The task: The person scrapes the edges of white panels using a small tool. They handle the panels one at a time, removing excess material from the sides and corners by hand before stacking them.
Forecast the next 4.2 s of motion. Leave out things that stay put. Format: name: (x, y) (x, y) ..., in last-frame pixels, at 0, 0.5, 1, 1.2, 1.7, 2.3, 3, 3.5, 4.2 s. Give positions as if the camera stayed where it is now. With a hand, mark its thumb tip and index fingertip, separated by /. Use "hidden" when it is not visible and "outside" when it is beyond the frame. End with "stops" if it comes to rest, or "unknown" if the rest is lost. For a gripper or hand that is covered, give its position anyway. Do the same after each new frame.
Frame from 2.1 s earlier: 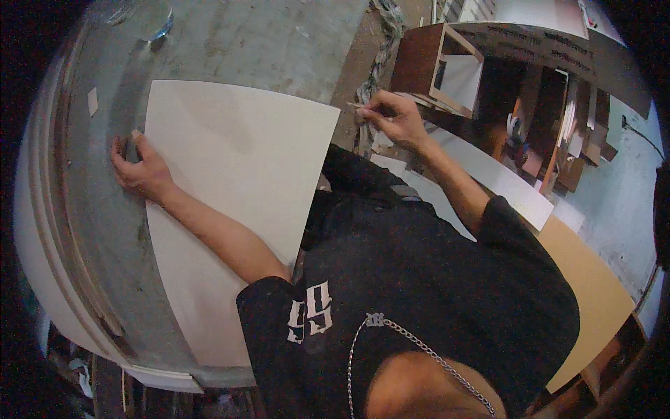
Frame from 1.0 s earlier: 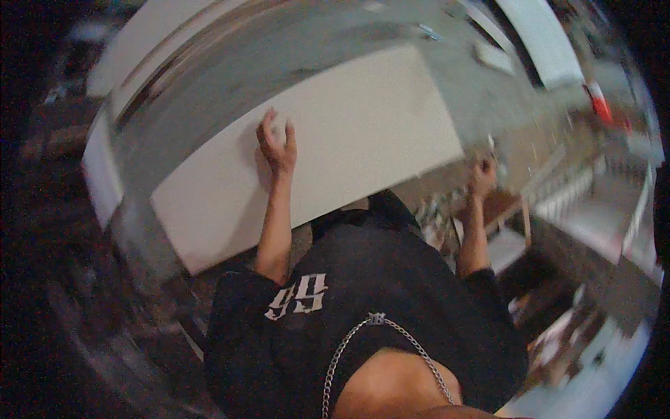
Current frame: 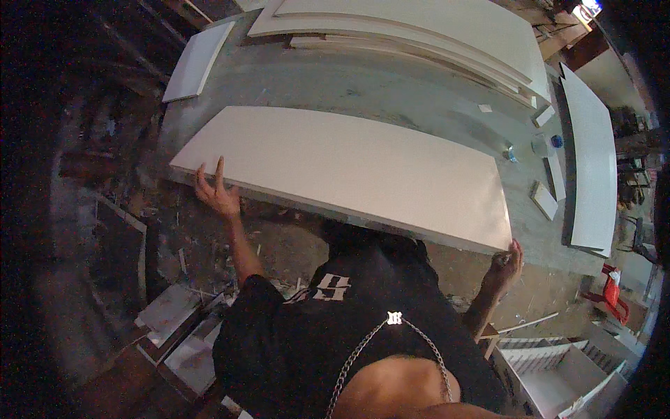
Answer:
large white panel: (356, 171) (381, 112) (386, 177) (401, 186) (382, 174) (401, 186) (424, 191) stops
small scraper blade: hidden hidden hidden hidden (538, 234) (536, 252) (533, 274) hidden hidden
clear plastic bottle with blue cap: (534, 147) (534, 147) (534, 147) (534, 147) (534, 147) (534, 147) (542, 166) (526, 254) (531, 242)
left hand: (232, 179)/(218, 161) (239, 77)/(228, 75) (274, 104)/(255, 110) (303, 111)/(281, 115) (316, 105)/(297, 110) (365, 121)/(359, 110) (534, 185)/(532, 153) (507, 258)/(512, 231) (499, 245)/(500, 225)
right hand: (510, 249)/(513, 240) (517, 166)/(514, 169) (500, 198)/(499, 222) (500, 197)/(499, 222) (531, 225)/(534, 232) (460, 262)/(455, 262) (532, 276)/(541, 271) (541, 245)/(547, 236) (526, 234)/(526, 224)

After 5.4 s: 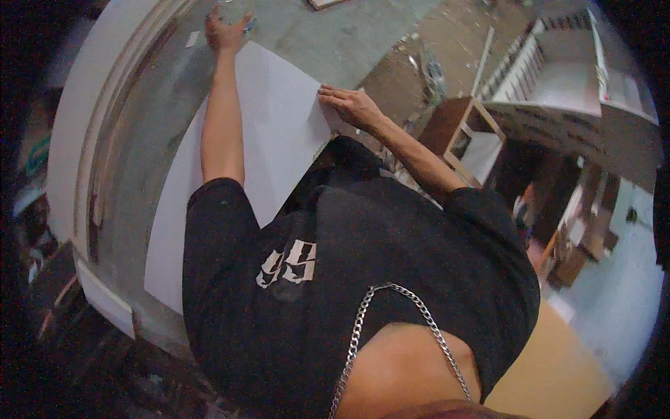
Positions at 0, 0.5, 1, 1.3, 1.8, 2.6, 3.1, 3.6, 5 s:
large white panel: (236, 168) (236, 168) (255, 145) (254, 140) (241, 145) (247, 136) (263, 142) (262, 138) (282, 128)
small scraper blade: hidden (358, 107) (351, 107) (340, 93) (274, 41) (277, 30) (387, 131) (365, 105) (360, 102)
clear plastic bottle with blue cap: (232, 15) (256, 10) (256, 10) (256, 10) (256, 10) (256, 10) (256, 10) (256, 10) hidden
left hand: (245, 16)/(217, 10) (243, 51)/(223, 53) (241, 52)/(219, 54) (247, 49)/(217, 51) (251, 50)/(234, 45) (262, 43)/(242, 39) (243, 48)/(224, 46) (339, 68)/(333, 56) (264, 48)/(235, 43)
right hand: (335, 105)/(322, 99) (365, 116)/(360, 106) (351, 107)/(357, 108) (341, 95)/(350, 94) (274, 45)/(285, 45) (271, 33)/(282, 32) (388, 133)/(391, 137) (364, 107)/(367, 112) (362, 109)/(369, 105)

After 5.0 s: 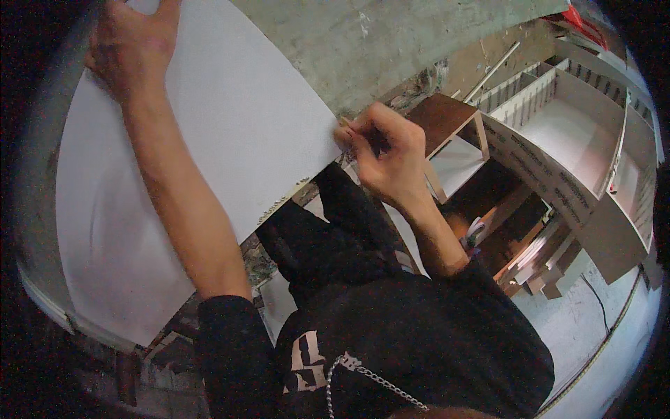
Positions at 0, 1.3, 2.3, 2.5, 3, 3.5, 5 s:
large white panel: (183, 157) (187, 176) (189, 183) (185, 179) (191, 179) stops
small scraper blade: (343, 122) (339, 119) (348, 142) (346, 134) (345, 135) (349, 144) (395, 107)
right hand: (344, 136)/(359, 134) (340, 131)/(354, 133) (345, 150)/(361, 155) (343, 141)/(356, 147) (342, 141)/(351, 146) (345, 147)/(356, 153) (384, 111)/(390, 120)

